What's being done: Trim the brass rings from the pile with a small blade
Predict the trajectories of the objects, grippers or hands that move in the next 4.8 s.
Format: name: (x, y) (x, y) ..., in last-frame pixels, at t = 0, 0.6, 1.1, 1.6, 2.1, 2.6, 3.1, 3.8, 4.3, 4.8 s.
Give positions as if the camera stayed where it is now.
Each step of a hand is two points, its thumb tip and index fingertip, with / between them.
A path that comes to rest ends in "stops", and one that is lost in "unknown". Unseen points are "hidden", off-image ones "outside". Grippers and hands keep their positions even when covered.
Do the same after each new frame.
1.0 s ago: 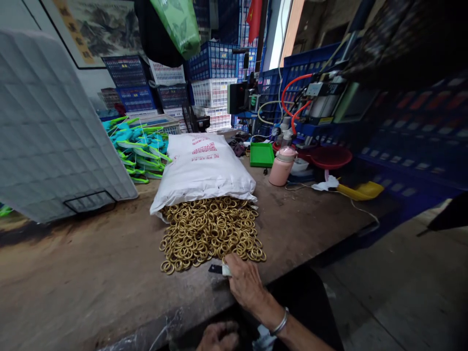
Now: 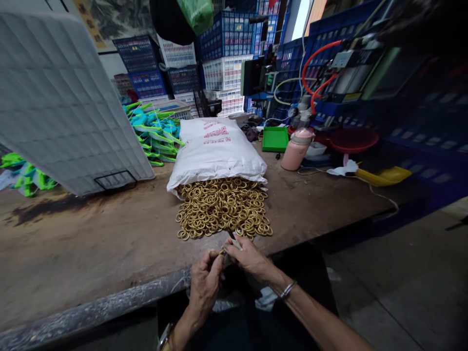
small blade with white-wrapped handle: (235, 241) (232, 241) (224, 255) (231, 247) (229, 242) (226, 245) (228, 242) (227, 251) (224, 249) (229, 232)
brass ring: (222, 252) (220, 254) (214, 254) (218, 268) (206, 266) (208, 267) hidden hidden hidden hidden
brass ring: hidden hidden (233, 239) (233, 239) (233, 237) (225, 244) (216, 252) (215, 251) (216, 261) (204, 273)
left hand: (224, 255)/(225, 262) (220, 253)/(222, 263) (216, 253)/(218, 259) (217, 268)/(221, 280) (207, 258)/(210, 256) (211, 249)/(213, 246) (215, 251)/(218, 258) (213, 251)/(215, 259) (214, 260)/(215, 269) (209, 255)/(213, 250)
right hand: (226, 247)/(228, 252) (223, 246)/(223, 253) (233, 262)/(225, 260) (241, 255)/(232, 247) (238, 245)/(236, 239) (234, 250)/(226, 242) (219, 245)/(223, 259) (227, 252)/(225, 258) (233, 256)/(227, 250) (240, 236)/(235, 231)

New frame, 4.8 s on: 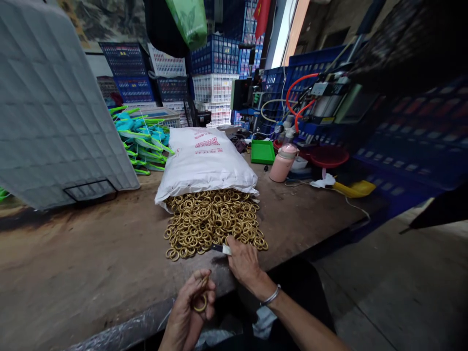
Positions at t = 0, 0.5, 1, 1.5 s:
small blade with white-wrapped handle: (223, 249) (224, 259) (221, 261) (214, 272)
brass ring: hidden (208, 265) (209, 271) (205, 275)
left hand: (204, 278)/(208, 272) (206, 267)/(208, 268) (209, 268)/(211, 283) (210, 270)/(208, 281)
right hand: (234, 252)/(228, 247) (213, 260)/(215, 271) (211, 261)/(214, 269) (224, 278)/(216, 273)

